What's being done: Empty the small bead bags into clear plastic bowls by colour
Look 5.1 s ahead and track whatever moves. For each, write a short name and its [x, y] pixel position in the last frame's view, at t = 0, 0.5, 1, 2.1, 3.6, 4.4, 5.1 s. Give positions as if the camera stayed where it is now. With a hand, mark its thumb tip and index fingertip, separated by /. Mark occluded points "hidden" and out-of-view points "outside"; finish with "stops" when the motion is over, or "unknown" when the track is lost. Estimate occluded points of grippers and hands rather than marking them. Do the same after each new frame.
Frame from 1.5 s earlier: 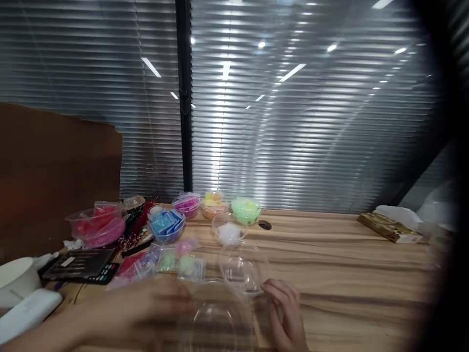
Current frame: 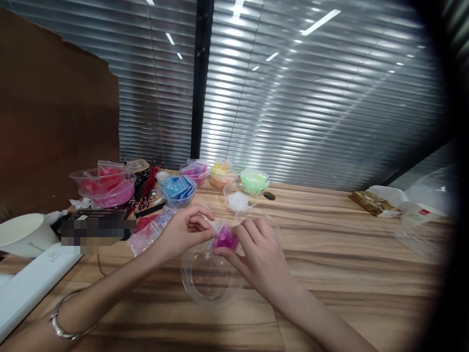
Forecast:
small bag of magenta beads: [225, 238] [220, 245] [218, 239] [223, 255] [219, 267] [221, 244] [220, 247]
left hand: [218, 233]/[212, 221] [218, 244]/[218, 249] [220, 256]/[215, 255] [210, 261]/[208, 257] [219, 274]/[226, 275] [220, 281]/[231, 284] [214, 235]/[220, 235]
right hand: [215, 250]/[231, 240] [216, 264]/[223, 261] [214, 282]/[226, 262] [234, 261]/[242, 275] [234, 249]/[241, 275] [229, 242]/[218, 230] [235, 249]/[224, 242]

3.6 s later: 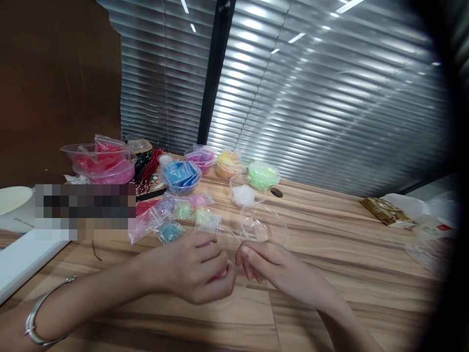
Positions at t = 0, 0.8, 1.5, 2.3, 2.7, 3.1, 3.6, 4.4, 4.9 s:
small bag of magenta beads: [221, 264] [225, 240] [224, 244] [218, 246] [218, 247] [217, 248] [235, 224] [244, 195] hidden
left hand: [221, 273]/[228, 273] [221, 280]/[233, 284] [219, 230]/[225, 230] [211, 231]/[213, 233] [212, 232]/[213, 236] [213, 235]/[215, 239] [208, 213]/[212, 214] [208, 208]/[212, 211] [207, 222]/[204, 229]
right hand: [240, 248]/[244, 275] [234, 238]/[222, 224] [240, 247]/[230, 239] [245, 243]/[238, 244] [249, 244]/[240, 245] [245, 247]/[238, 248] [259, 223]/[254, 226] [262, 198]/[254, 197] [204, 164]/[205, 159]

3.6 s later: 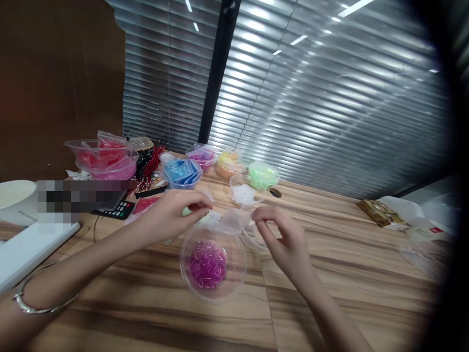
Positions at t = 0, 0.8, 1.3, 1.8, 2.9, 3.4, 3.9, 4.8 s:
small bag of magenta beads: [234, 221] [244, 194] hidden hidden hidden hidden hidden hidden
small bag of magenta beads: hidden hidden hidden [216, 155] [230, 223] [221, 235] [218, 243] [220, 250]
left hand: [208, 210]/[213, 211] [209, 205]/[213, 208] [208, 219]/[205, 225] [208, 204]/[212, 206] [204, 223]/[225, 222] [219, 242]/[228, 219] [207, 239]/[230, 224] [208, 239]/[231, 227]
right hand: [258, 221]/[254, 223] [261, 197]/[253, 196] [204, 163]/[205, 158] [232, 152]/[227, 151] [247, 216]/[244, 202] [231, 236]/[230, 233] [222, 241]/[228, 251] [219, 250]/[234, 261]

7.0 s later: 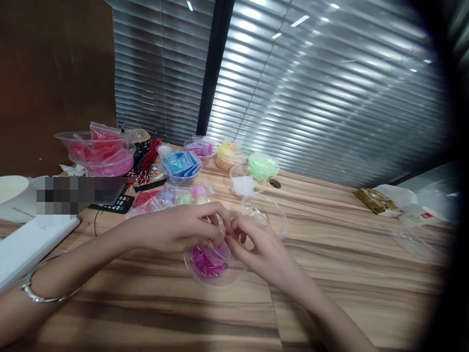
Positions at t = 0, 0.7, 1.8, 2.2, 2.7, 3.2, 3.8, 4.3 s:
small bag of magenta beads: [218, 250] [235, 237] [221, 235] [217, 234] [214, 238] [216, 232] [221, 234] [228, 230]
left hand: [204, 239]/[223, 254] [204, 233]/[223, 250] [206, 231]/[235, 218] [213, 228]/[224, 227] [210, 225]/[215, 229] [212, 232]/[224, 233] [209, 231]/[224, 234] [215, 228]/[224, 233]
right hand: [230, 240]/[232, 244] [226, 258]/[223, 233] [223, 252]/[212, 250] [222, 252]/[211, 251] [235, 243]/[215, 235] [236, 233]/[224, 230] [236, 236]/[226, 232] [238, 232]/[226, 230]

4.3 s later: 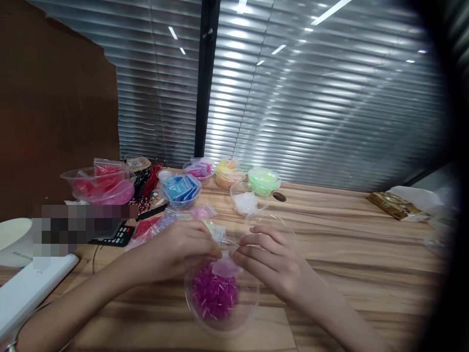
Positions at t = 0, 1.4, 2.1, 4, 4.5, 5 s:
small bag of magenta beads: [225, 264] [228, 254] [243, 213] [246, 206] stops
small bag of magenta beads: hidden [196, 245] [194, 234] [237, 299] [228, 339] [245, 340]
left hand: [216, 258]/[227, 263] [217, 262]/[215, 266] [212, 241]/[215, 241] [233, 327]/[256, 334] outside outside
right hand: [242, 261]/[229, 259] [237, 265]/[235, 268] [254, 228]/[255, 234] outside/[270, 343] outside [275, 335]/outside

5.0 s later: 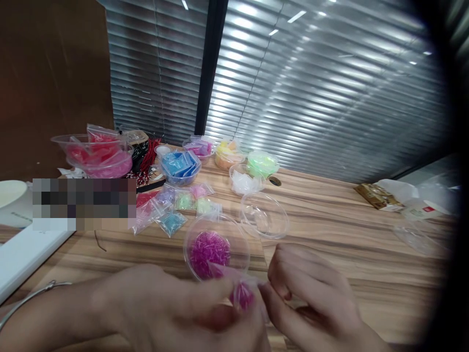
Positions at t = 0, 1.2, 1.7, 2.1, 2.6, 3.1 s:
small bag of magenta beads: [237, 289] [244, 244] [235, 243] [230, 249] [223, 238] [219, 239]
left hand: [222, 322]/outside [223, 245]/[231, 253] [222, 253]/[215, 242] [222, 264]/[217, 244] [221, 251]/[220, 233] [219, 254]/[230, 227]
right hand: [263, 287]/[289, 312] [230, 254]/[224, 245] [228, 255]/[232, 241] [226, 262]/[220, 234] [245, 251]/[238, 215] [243, 255]/[231, 221]

